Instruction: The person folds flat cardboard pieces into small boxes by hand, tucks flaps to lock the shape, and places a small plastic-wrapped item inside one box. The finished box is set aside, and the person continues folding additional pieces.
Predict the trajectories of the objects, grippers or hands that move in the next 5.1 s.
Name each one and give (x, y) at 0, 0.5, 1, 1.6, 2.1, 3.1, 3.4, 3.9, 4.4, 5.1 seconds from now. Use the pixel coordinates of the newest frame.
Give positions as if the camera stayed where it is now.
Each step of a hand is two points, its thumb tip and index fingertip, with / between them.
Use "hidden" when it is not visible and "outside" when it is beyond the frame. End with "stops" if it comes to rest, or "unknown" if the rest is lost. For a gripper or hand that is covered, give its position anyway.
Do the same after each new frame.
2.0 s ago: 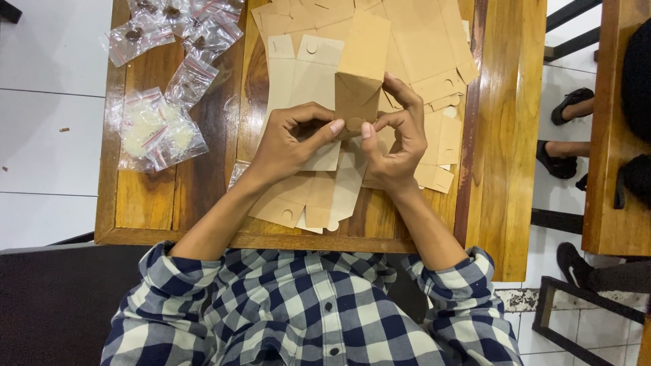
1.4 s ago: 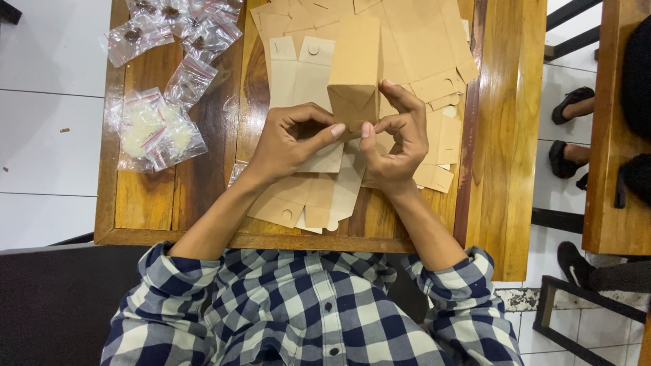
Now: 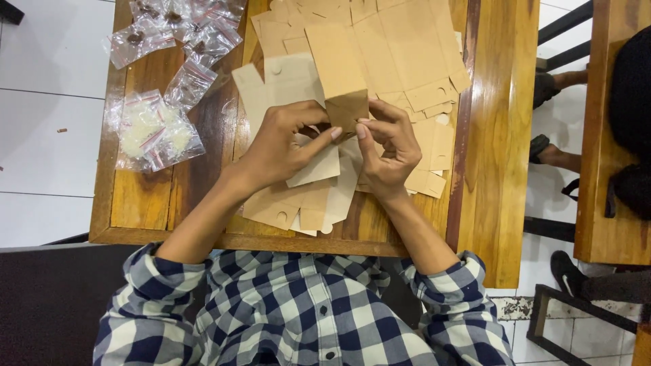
brown cardboard folding box: (325, 89) (318, 97) (317, 100) (327, 120) (332, 140) (344, 51) (349, 57) (328, 32) (317, 44) (317, 47)
left hand: (339, 132)/(336, 136) (341, 129)/(333, 123) (318, 167)/(318, 159) (363, 169)/(335, 170) (340, 104)/(341, 101) (380, 109)/(380, 109) (357, 124)/(363, 107) (409, 65)/outside (370, 86)/(373, 71) (359, 96)/(357, 77)
right hand: (360, 126)/(362, 123) (355, 127)/(358, 122) (396, 99)/(370, 91) (387, 105)/(380, 97) (386, 103)/(375, 99) (362, 151)/(372, 112) (421, 74)/(418, 69) (409, 55)/(415, 45) (394, 74)/(396, 69) (378, 85)/(379, 79)

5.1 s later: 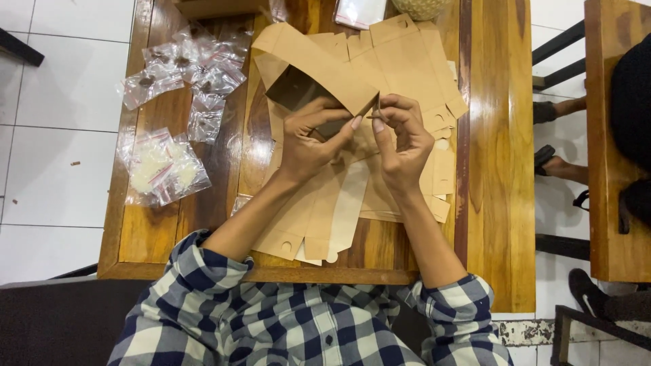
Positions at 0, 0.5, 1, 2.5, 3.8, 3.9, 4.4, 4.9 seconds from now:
brown cardboard folding box: (315, 86) (316, 89) (314, 90) (324, 96) (354, 89) (357, 96) (367, 97) (369, 100)
left hand: (357, 129)/(355, 112) (359, 124)/(359, 118) (358, 124)/(357, 117) (298, 83)/(280, 76) (310, 96)/(307, 85) (311, 94)/(308, 84) (318, 98)/(316, 89) (323, 99)/(321, 91)
right hand: (375, 119)/(376, 113) (374, 116)/(374, 109) (364, 121)/(372, 117) (375, 121)/(397, 94) (329, 92)/(325, 97) (338, 96)/(336, 102) (352, 99)/(354, 87) (339, 105)/(338, 98)

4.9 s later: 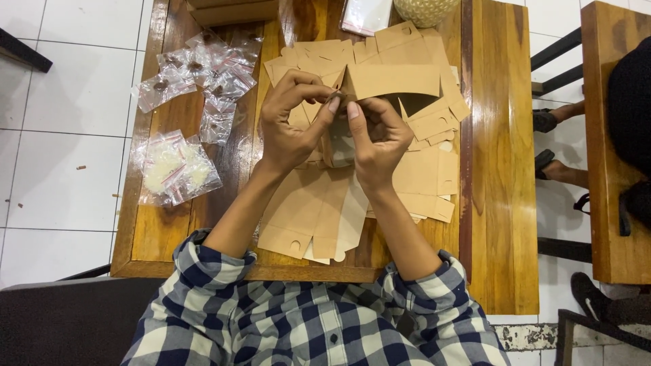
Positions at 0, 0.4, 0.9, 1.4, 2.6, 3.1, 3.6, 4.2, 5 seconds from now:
brown cardboard folding box: (381, 100) (381, 101) (383, 99) (383, 100) (381, 98) (379, 104) (376, 109) (381, 118) (381, 119)
left hand: (338, 99)/(336, 91) (336, 96)/(337, 89) (334, 94)/(335, 88) (332, 95)/(333, 91) (339, 101)/(339, 98) (337, 102)/(328, 89) (332, 98)/(325, 82) (337, 117)/(330, 97) (341, 112)/(333, 87)
right hand: (353, 105)/(352, 98) (350, 104)/(351, 101) (348, 104)/(348, 100) (352, 106)/(350, 103) (359, 104)/(351, 109) (354, 107)/(343, 103) (340, 106)/(339, 96) (337, 112)/(340, 109) (344, 116)/(348, 109)

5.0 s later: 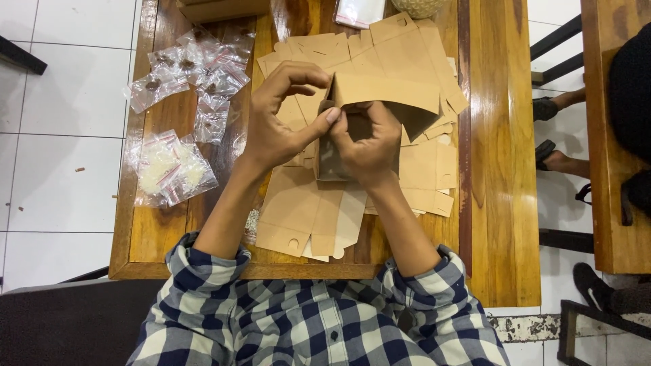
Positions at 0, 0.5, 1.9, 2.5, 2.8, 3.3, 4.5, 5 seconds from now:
brown cardboard folding box: (376, 114) (365, 115) (328, 93) (320, 88) (319, 85) (326, 86) stops
small zip bag with dark brown item: (223, 80) (223, 80) (223, 80) (223, 80) (223, 80) (214, 85) (313, 131) (308, 133)
left hand: (335, 108)/(326, 83) (324, 111)/(330, 86) (278, 76)/(265, 80) (274, 57)/(272, 43) (316, 88)/(278, 40) (305, 83)/(280, 41) (298, 79)/(288, 39) (298, 78)/(287, 40)
right hand: (339, 111)/(343, 105) (328, 116)/(333, 113) (297, 140)/(292, 126) (309, 163)/(305, 159) (303, 148)/(302, 145) (225, 79)/(242, 89) (319, 118)/(316, 111) (311, 133)/(313, 126)

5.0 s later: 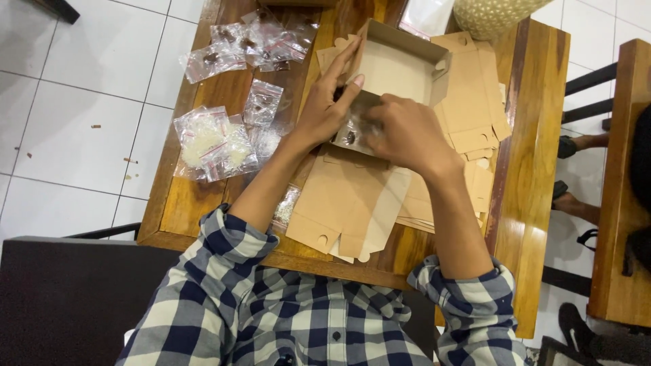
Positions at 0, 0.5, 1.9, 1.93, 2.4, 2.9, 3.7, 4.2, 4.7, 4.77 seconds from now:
brown cardboard folding box: (392, 89) (389, 96) (392, 98) (392, 98) (394, 95) (395, 97) (397, 101) (424, 86) (421, 77) (415, 77)
small zip bag with dark brown item: (354, 132) (357, 135) (357, 135) (357, 135) (357, 135) (357, 135) (357, 135) (377, 101) (380, 89) (376, 90)
small zip bag with pale yellow contents: (204, 137) (204, 137) (394, 139) (394, 139) (382, 134) (380, 135) (374, 136) (395, 106) (399, 95) (396, 95)
left hand: (363, 77)/(358, 37) (361, 80)/(355, 39) (366, 82)/(361, 41) (367, 82)/(362, 41) (366, 82)/(361, 41) (366, 82)/(362, 41) (369, 84)/(363, 38) (375, 89)/(357, 38) (408, 135)/(358, 57) (411, 133)/(356, 55)
right hand: (362, 133)/(363, 126) (228, 147)/(219, 136) (415, 135)/(404, 131) (415, 135)/(401, 133) (390, 125)/(380, 107) (375, 142)/(377, 133) (478, 81)/(477, 83) (479, 86)/(476, 75) (453, 99)/(481, 72) (443, 101)/(473, 73)

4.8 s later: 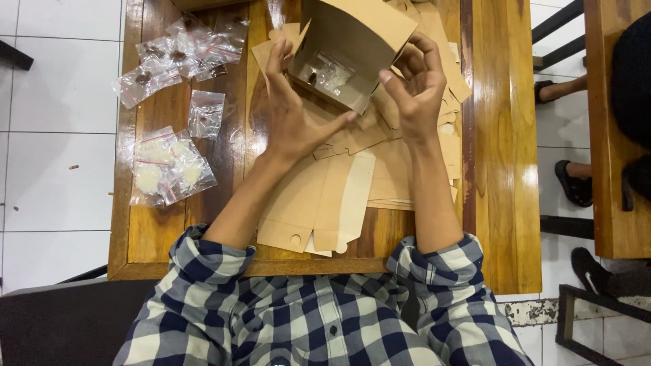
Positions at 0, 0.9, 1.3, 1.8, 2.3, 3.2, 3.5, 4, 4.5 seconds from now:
brown cardboard folding box: (349, 53) (327, 58) (323, 57) (325, 54) (332, 53) (326, 47) (326, 48) (332, 54) (338, 66)
left hand: (362, 111)/(282, 43) (356, 98)/(299, 44) (350, 92)/(307, 56) (355, 105)/(287, 43) (344, 102)/(319, 40) outside outside outside (327, 92)/(330, 37)
right hand: (382, 72)/(406, 36) (367, 90)/(377, 56) (360, 93)/(369, 57) (375, 91)/(358, 63) (349, 81)/(354, 42) (344, 83)/(365, 40) (345, 82)/(365, 38) (345, 90)/(378, 35) (384, 75)/(386, 33)

